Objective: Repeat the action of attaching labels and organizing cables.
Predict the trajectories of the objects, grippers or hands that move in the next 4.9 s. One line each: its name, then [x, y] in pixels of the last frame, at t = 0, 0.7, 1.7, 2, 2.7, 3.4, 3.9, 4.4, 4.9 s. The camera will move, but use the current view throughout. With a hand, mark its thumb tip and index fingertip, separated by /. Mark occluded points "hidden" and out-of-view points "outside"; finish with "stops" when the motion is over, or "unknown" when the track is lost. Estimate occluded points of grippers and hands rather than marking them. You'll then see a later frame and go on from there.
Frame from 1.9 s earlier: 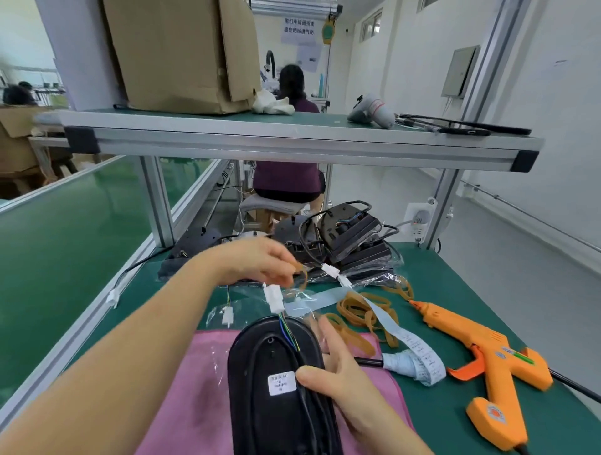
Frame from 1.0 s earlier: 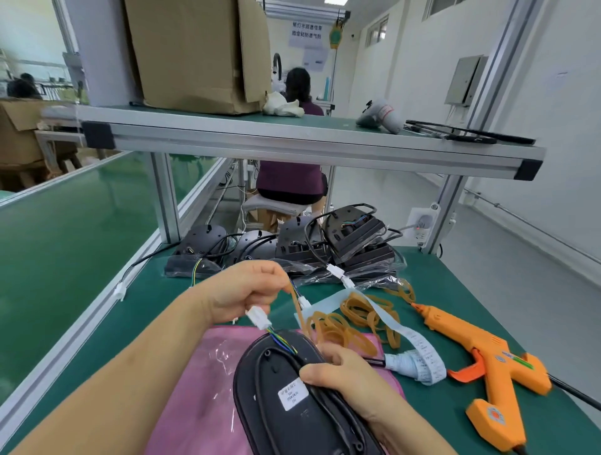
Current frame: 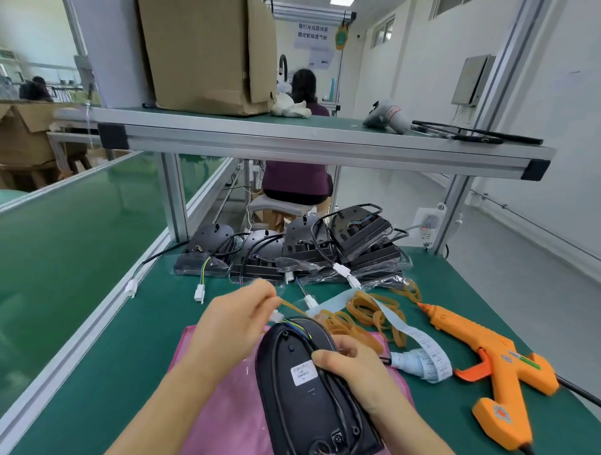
black lamp housing with cable: [312, 392] [337, 366] [324, 368] [317, 367] [313, 370] [307, 368] [303, 372] [310, 372] [312, 374]
tan rubber band: [293, 308] [324, 326] [338, 334] [334, 333] [325, 339] [314, 337] [319, 341] [329, 341] [333, 340]
left hand: [274, 294]/[268, 308] [289, 359]/[278, 372] [321, 344]/[320, 337] [321, 339]/[273, 301] [314, 345]/[299, 321] [311, 338]/[288, 320] [315, 345]/[291, 314] [318, 344]/[272, 296] [321, 345]/[298, 305]
right hand: [314, 364]/[310, 352] [338, 329]/[339, 327] [327, 325]/[335, 320] [322, 327]/[339, 309] [331, 329]/[339, 315] [321, 327]/[340, 339] [319, 344]/[335, 335] [305, 300]/[317, 302] [304, 284]/[317, 292]

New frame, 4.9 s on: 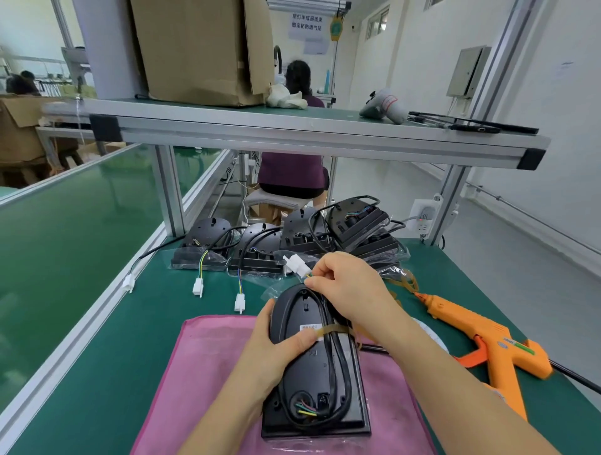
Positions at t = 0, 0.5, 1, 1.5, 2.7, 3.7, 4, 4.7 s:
black lamp housing with cable: [313, 363] [285, 350] [285, 352] [311, 336] [329, 385] [315, 372] [316, 371] [334, 391]
tan rubber band: [332, 329] [307, 320] [303, 329] [320, 331] [329, 391] [324, 395] [325, 400] [334, 398]
tan rubber band: hidden hidden hidden hidden hidden [330, 285] [330, 292] [331, 313]
left hand: [321, 334]/[297, 296] [291, 325]/[270, 291] [292, 308]/[272, 276] [255, 332]/[279, 341] [297, 291]/[305, 297] [324, 280]/[314, 282] [328, 297]/[321, 298] [321, 312]/[322, 314]
right hand: [303, 275]/[316, 282] [336, 271]/[322, 298] [303, 318]/[302, 309] [325, 334]/[334, 324] [333, 353]/[325, 337] [321, 349]/[327, 299] [322, 349]/[308, 318] [325, 348]/[317, 342]

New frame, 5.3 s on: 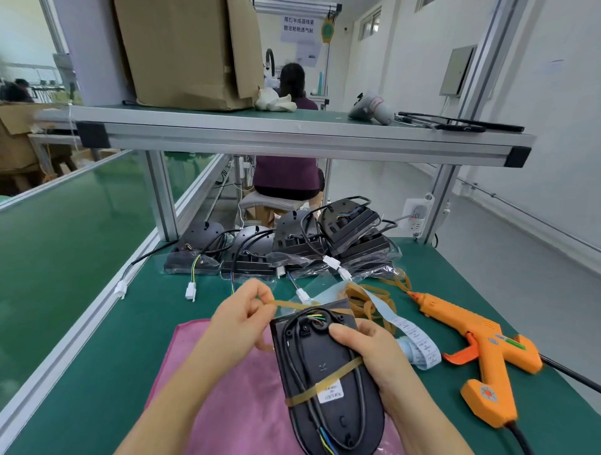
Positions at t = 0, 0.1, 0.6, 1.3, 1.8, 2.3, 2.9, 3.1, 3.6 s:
black lamp housing with cable: [329, 380] [323, 380] [333, 377] [307, 364] [306, 367] [311, 380] [316, 381] [323, 370] [310, 347]
tan rubber band: [325, 383] [319, 380] [330, 375] [299, 364] [300, 367] [307, 386] [312, 393] [320, 378] [306, 342]
tan rubber band: [291, 305] [310, 300] [320, 329] [303, 314] [303, 319] [307, 337] [310, 339] [319, 325] [325, 308]
left hand: [269, 303]/[268, 307] [279, 291]/[277, 297] [285, 335]/[288, 337] [284, 331]/[276, 304] [286, 334]/[262, 299] [266, 289]/[279, 299] [249, 269]/[257, 279] [245, 306]/[268, 314] [315, 417]/[293, 383]
right hand: [327, 335]/[327, 331] [321, 332]/[324, 334] [337, 331]/[341, 332] [309, 336]/[339, 291] [314, 338]/[335, 312] [327, 359]/[345, 338] [334, 356]/[339, 331] [341, 349]/[339, 330] [338, 334]/[358, 329]

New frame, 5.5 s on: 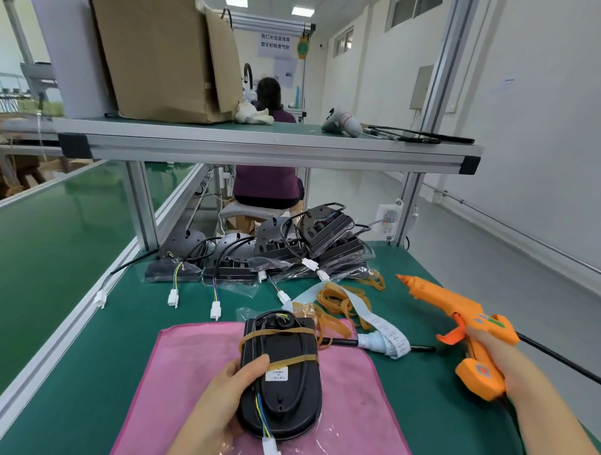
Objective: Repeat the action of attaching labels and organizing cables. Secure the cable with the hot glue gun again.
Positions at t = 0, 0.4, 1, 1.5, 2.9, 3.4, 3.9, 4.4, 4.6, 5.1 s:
black lamp housing with cable: [281, 373] [281, 368] [282, 363] [279, 360] [278, 364] [277, 363] [276, 355] [276, 360] stops
tan rubber band: [289, 361] [289, 355] [292, 353] [287, 350] [287, 354] [287, 353] [285, 345] [286, 348] stops
tan rubber band: [278, 331] [279, 326] [279, 321] [274, 321] [273, 326] [270, 325] [272, 317] stops
orange hot glue gun: [470, 321] [477, 292] [416, 297] [388, 319] [386, 326] [383, 330] [450, 300] [446, 319] [447, 323] [445, 331]
left hand: [274, 367]/[274, 361] [273, 359]/[272, 357] [281, 354]/[269, 348] [276, 351]/[267, 348] [273, 355]/[269, 351] [277, 357]/[270, 354] [270, 347]/[268, 348] [268, 351]/[268, 352] stops
right hand: [464, 328]/[468, 324] [428, 256]/[440, 237] [405, 321]/[381, 316] [374, 355]/[366, 346] [370, 364]/[365, 361] [369, 373]/[363, 368] [443, 302]/[421, 317] [439, 313]/[428, 325] [441, 316]/[432, 332] [443, 324]/[457, 345]

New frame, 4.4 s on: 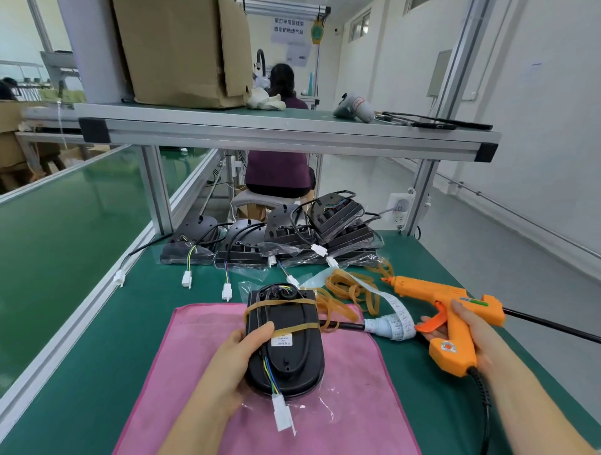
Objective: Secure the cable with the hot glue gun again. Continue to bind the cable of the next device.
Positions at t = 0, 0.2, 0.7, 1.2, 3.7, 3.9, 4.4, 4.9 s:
black lamp housing with cable: [284, 339] [283, 338] [285, 340] [280, 341] outside outside outside [14, 335]
tan rubber band: [294, 328] [293, 327] [295, 330] [287, 330] outside outside outside outside
tan rubber band: [281, 301] [280, 301] [282, 302] [276, 304] outside outside outside outside
orange hot glue gun: [454, 308] [455, 311] [452, 319] [448, 320] hidden hidden hidden [445, 317]
right hand: [447, 301]/[435, 312] [449, 304]/[439, 319] [450, 312]/[464, 333] [446, 317]/[465, 337] [41, 314]/[31, 304] [38, 318]/[31, 308] [40, 325]/[33, 316] [205, 242]/[203, 236]

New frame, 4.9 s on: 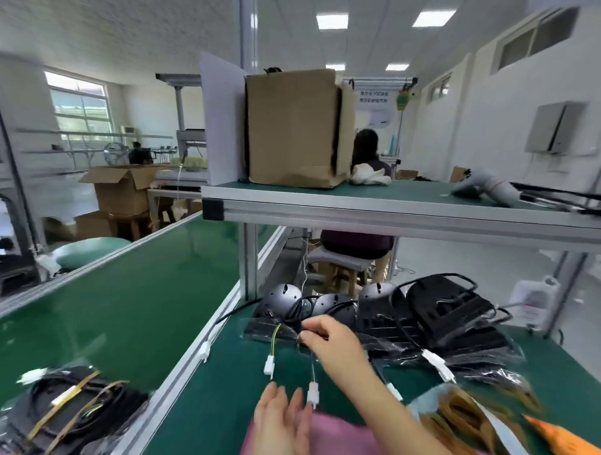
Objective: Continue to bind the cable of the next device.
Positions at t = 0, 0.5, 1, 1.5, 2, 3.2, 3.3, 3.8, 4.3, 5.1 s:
black lamp housing with cable: [449, 308] [449, 308] [443, 307] [442, 279] outside outside stops
strip of white labels: [498, 427] [498, 427] [498, 427] [498, 427] [498, 427] outside outside outside outside outside
left hand: [269, 392]/[268, 383] [372, 403]/[372, 400] [360, 428]/[366, 429] [400, 405]/[413, 413] outside outside outside outside outside outside
right hand: [301, 335]/[298, 325] [471, 296]/[496, 297] [447, 293]/[456, 306] [463, 263]/[474, 284] outside outside outside outside outside outside

